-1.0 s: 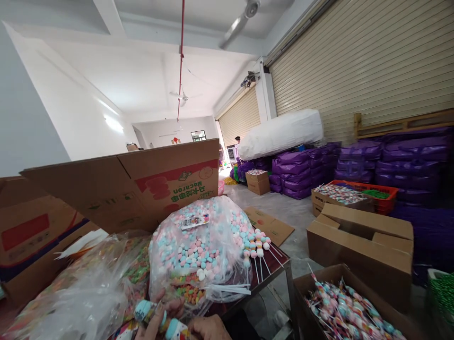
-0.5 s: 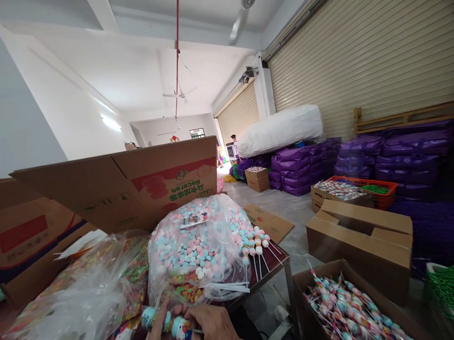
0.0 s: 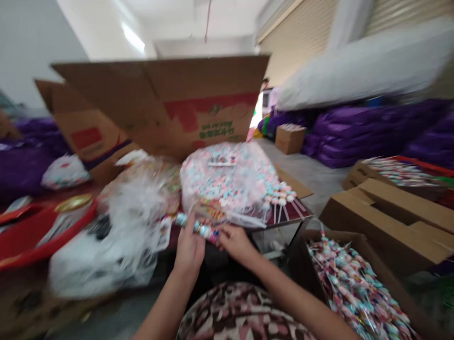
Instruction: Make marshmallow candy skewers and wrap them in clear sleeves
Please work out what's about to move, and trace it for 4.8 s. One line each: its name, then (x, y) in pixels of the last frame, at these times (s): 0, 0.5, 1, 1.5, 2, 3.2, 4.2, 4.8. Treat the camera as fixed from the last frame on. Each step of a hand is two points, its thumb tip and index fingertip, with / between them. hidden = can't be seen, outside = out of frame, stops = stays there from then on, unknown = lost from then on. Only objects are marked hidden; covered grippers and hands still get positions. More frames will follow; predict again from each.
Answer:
blue marshmallow skewer in clear sleeve: (200, 229) (197, 215) (192, 217) (192, 215) (187, 213) (203, 219) (163, 225) (161, 226)
left hand: (198, 215)/(198, 219) (204, 220)/(208, 222) (202, 222)/(205, 231) (193, 212)/(204, 215) (197, 215)/(203, 223) (207, 230)/(214, 243) (166, 228)/(174, 237) (165, 228)/(172, 237)
right hand: (219, 235)/(210, 236) (211, 232)/(210, 238) (207, 226)/(203, 221) (206, 229)/(203, 232) (209, 219)/(211, 226) (198, 220)/(197, 213) (198, 227)/(196, 225) (196, 223)/(197, 227)

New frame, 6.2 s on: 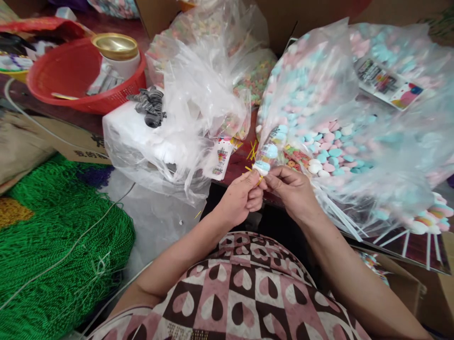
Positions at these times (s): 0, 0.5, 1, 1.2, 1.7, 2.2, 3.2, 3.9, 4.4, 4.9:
blue marshmallow skewer in clear sleeve: (270, 153) (289, 165) (275, 154) (277, 154) (294, 158) (270, 161) (351, 244) hidden hidden hidden
gold twist tie: (254, 173) (271, 191) (264, 177) (264, 178) hidden hidden hidden hidden hidden hidden
left hand: (260, 168)/(262, 185) (274, 183)/(267, 202) (267, 164)/(264, 187) (269, 167)/(265, 188) (284, 177)/(289, 151) (244, 142)/(280, 175) (305, 220)/(314, 228) (284, 189)/(290, 183) (223, 152)/(222, 148) (218, 143)/(215, 146)
right hand: (263, 175)/(264, 181) (273, 185)/(270, 186) (272, 178)/(269, 184) (271, 178)/(268, 183) (276, 177)/(279, 187) (290, 176)/(287, 181) (366, 230)/(347, 227) (396, 261)/(392, 247) (297, 221)/(290, 211) (284, 221)/(277, 213)

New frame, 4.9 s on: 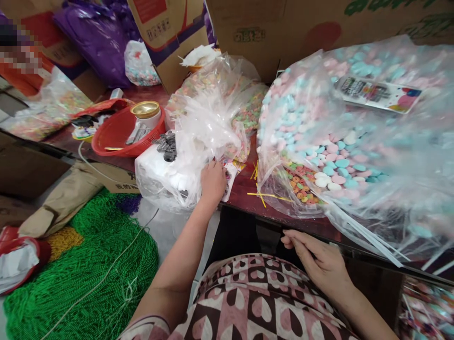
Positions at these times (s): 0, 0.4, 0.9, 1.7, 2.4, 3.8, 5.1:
clear printed candy sleeve: hidden (234, 175) (235, 169) (291, 206) (299, 211) (308, 195) (307, 208)
pink and blue marshmallow skewer: hidden hidden hidden hidden hidden outside (358, 229)
clear candy sleeve with pink and blue edge: hidden (246, 171) (247, 171) (255, 183) stops
left hand: (223, 167)/(222, 169) (223, 166)/(221, 167) (230, 169)/(230, 172) (277, 200)/(275, 206) (287, 201)/(280, 209) (301, 191)/(286, 199) (288, 190)/(282, 197)
right hand: (294, 242)/(283, 233) (295, 240)/(281, 232) (295, 235)/(285, 231) (316, 201)/(315, 200) (320, 208)/(316, 211) outside/(450, 250) (424, 260)/(417, 255)

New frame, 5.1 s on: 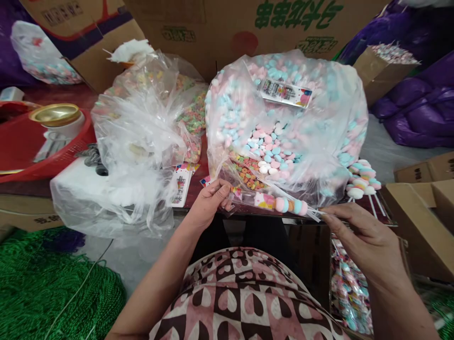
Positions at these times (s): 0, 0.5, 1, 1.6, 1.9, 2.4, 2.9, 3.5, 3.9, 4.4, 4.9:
clear printed candy sleeve: (248, 197) (248, 200) (232, 190) (230, 190) (227, 186) (222, 185) (226, 188) (231, 187) (216, 181) (216, 178) (215, 183)
pink and blue marshmallow skewer: (287, 205) (280, 208) (264, 203) (250, 202) (244, 201) (247, 198) (244, 203) (243, 197) (240, 200) (233, 192) (231, 193)
left hand: (230, 185)/(229, 192) (233, 188)/(232, 194) (233, 181)/(232, 174) (245, 183)/(240, 173) (239, 179)/(242, 176) (236, 179)/(236, 173) (241, 185)/(247, 184) (255, 195)/(253, 184) (235, 181)/(238, 181) (244, 183)/(247, 192) (228, 178)/(230, 176)
right hand: (324, 216)/(320, 214) (317, 220)/(313, 227) (295, 224)/(290, 220) (279, 227)/(272, 224) (270, 228)/(261, 225) (276, 224)/(270, 216) (269, 225)/(261, 234) (266, 221)/(261, 223) (265, 224)/(261, 224) (259, 224)/(253, 221) (264, 222)/(258, 212)

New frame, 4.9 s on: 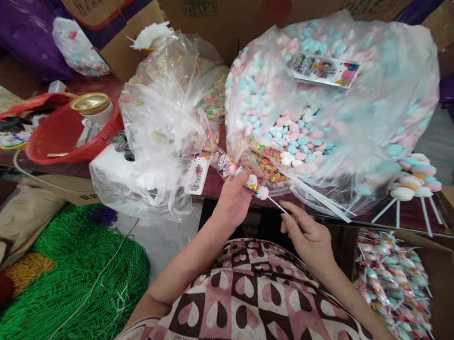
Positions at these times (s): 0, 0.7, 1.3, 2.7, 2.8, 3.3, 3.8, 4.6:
clear printed candy sleeve: (235, 171) (237, 173) (233, 175) (239, 176) (239, 177) (238, 176) (242, 180) (254, 170)
left hand: (249, 167)/(251, 164) (239, 160)/(247, 159) (230, 162)/(237, 163) (256, 175)/(264, 179) (257, 175)/(265, 180) (257, 177)/(264, 181) (255, 175)/(259, 178) (274, 193)/(270, 191)
right hand: (284, 215)/(278, 204) (286, 217)/(277, 213) (289, 217)/(280, 215) (280, 211)/(272, 220) (278, 211)/(270, 217) (277, 209)/(270, 207) (282, 209)/(275, 209) (283, 194)/(276, 191)

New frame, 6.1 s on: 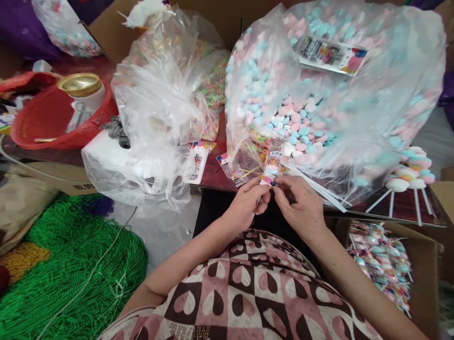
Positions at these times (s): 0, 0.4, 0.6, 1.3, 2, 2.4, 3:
clear printed candy sleeve: (272, 164) (273, 164) (273, 164) (277, 169) (275, 171) (276, 175) (275, 182)
pink and blue marshmallow skewer: (270, 172) (272, 171) (271, 171) (275, 175) (273, 175) (275, 177) (275, 182)
left hand: (272, 186)/(269, 188) (273, 182)/(273, 180) (275, 181)/(272, 175) (274, 191)/(274, 191) (277, 188)/(276, 183) (274, 195)/(280, 187) (268, 183)/(272, 182)
right hand: (278, 186)/(276, 181) (276, 185)/(273, 184) (277, 185)/(273, 184) (281, 192)/(278, 195) (283, 193)/(278, 190) (279, 192)/(276, 191) (276, 200)/(271, 204)

